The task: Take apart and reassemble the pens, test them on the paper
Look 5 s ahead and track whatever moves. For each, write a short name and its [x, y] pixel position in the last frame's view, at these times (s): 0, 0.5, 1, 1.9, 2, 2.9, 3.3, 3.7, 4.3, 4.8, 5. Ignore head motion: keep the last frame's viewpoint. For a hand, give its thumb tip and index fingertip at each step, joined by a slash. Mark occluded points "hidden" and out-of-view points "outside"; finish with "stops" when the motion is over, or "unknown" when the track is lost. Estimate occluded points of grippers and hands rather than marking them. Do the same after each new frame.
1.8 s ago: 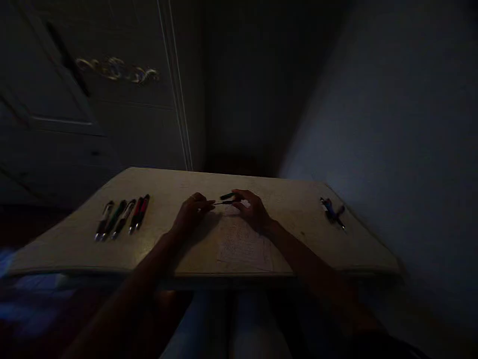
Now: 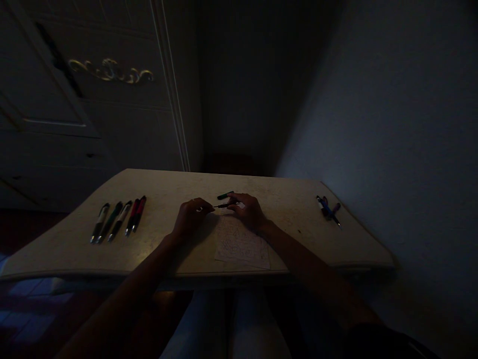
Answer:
pen grip section with ink refill: [226, 205] [227, 205] [227, 204] [251, 185] [252, 185] [250, 189] [249, 191] [249, 191] [248, 192] [244, 193] [243, 193]
right hand: [228, 206]/[225, 195] [230, 207]/[227, 196] [231, 206]/[227, 197] [253, 188]/[252, 180] [254, 187]/[254, 179] [254, 191]/[252, 183] [252, 193]/[249, 185] [252, 193]/[249, 185] [252, 194]/[249, 185] [249, 195]/[245, 187] [246, 196]/[243, 188]

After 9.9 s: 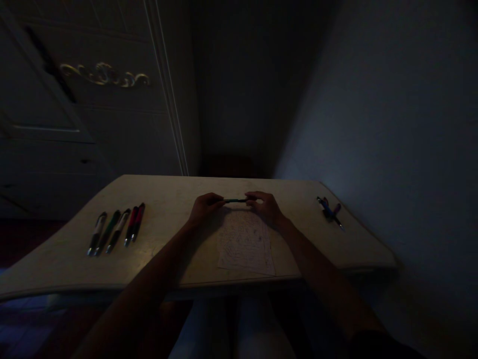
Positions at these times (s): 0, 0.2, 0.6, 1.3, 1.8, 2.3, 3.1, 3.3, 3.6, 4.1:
left hand: [225, 202]/[223, 201] [226, 203]/[224, 202] [226, 203]/[223, 201] [226, 197]/[223, 205] [226, 198]/[224, 202] [226, 202]/[224, 199] [222, 195]/[222, 199] [226, 202]/[223, 192] [222, 195]/[221, 197] [223, 193]/[221, 196]

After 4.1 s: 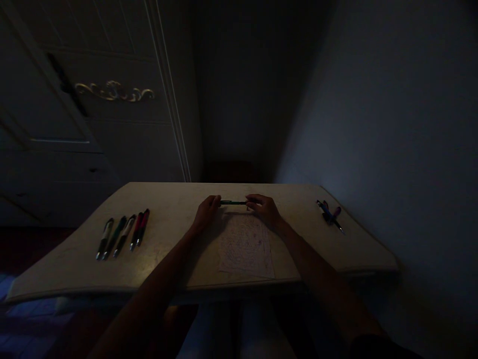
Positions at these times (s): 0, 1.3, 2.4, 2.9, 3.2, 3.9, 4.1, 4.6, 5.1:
right hand: [247, 204]/[245, 197] [247, 203]/[245, 198] [247, 204]/[245, 198] [247, 206]/[241, 206] [245, 206]/[241, 208] [249, 203]/[248, 202] [248, 207]/[246, 208] [251, 203]/[249, 202] [248, 205]/[247, 204]

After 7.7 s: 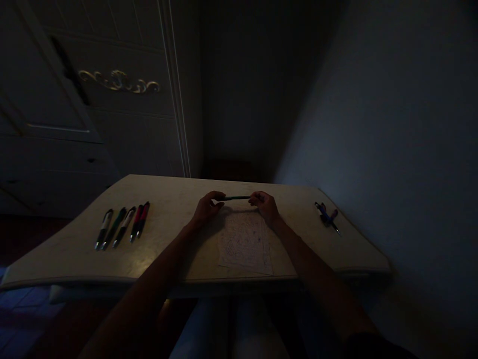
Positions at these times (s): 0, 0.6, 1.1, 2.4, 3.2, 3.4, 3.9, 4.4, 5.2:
green pen barrel: [232, 197] [232, 199] [233, 199] [233, 199] [233, 200] [233, 201] [232, 200] [231, 198] [221, 196]
left hand: [224, 203]/[224, 196] [228, 203]/[224, 195] [224, 201]/[223, 200] [225, 202]/[225, 200] [225, 197]/[223, 207] [227, 203]/[226, 202] [223, 201]/[223, 198] [225, 198]/[222, 196] [210, 186]/[209, 189]

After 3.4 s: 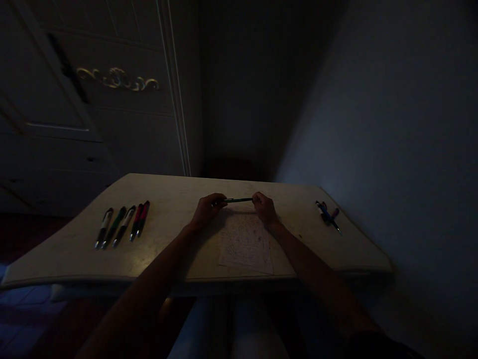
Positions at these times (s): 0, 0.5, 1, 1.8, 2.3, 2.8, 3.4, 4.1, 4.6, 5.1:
green pen barrel: [234, 200] [232, 199] [231, 197] [221, 194] [205, 209] stops
left hand: [227, 202]/[226, 201] [223, 200]/[223, 197] [226, 197]/[222, 195] [210, 185]/[209, 188] [195, 189]/[194, 188] [192, 191]/[191, 189] [194, 191]/[193, 189] [193, 190]/[192, 189] [190, 190]/[191, 190] [188, 192]/[190, 190]
right hand: [253, 196]/[254, 203] [251, 196]/[253, 206] [251, 195]/[254, 205] [253, 192]/[252, 202] [251, 194]/[250, 203] [250, 193]/[249, 204] [248, 195]/[248, 205] stops

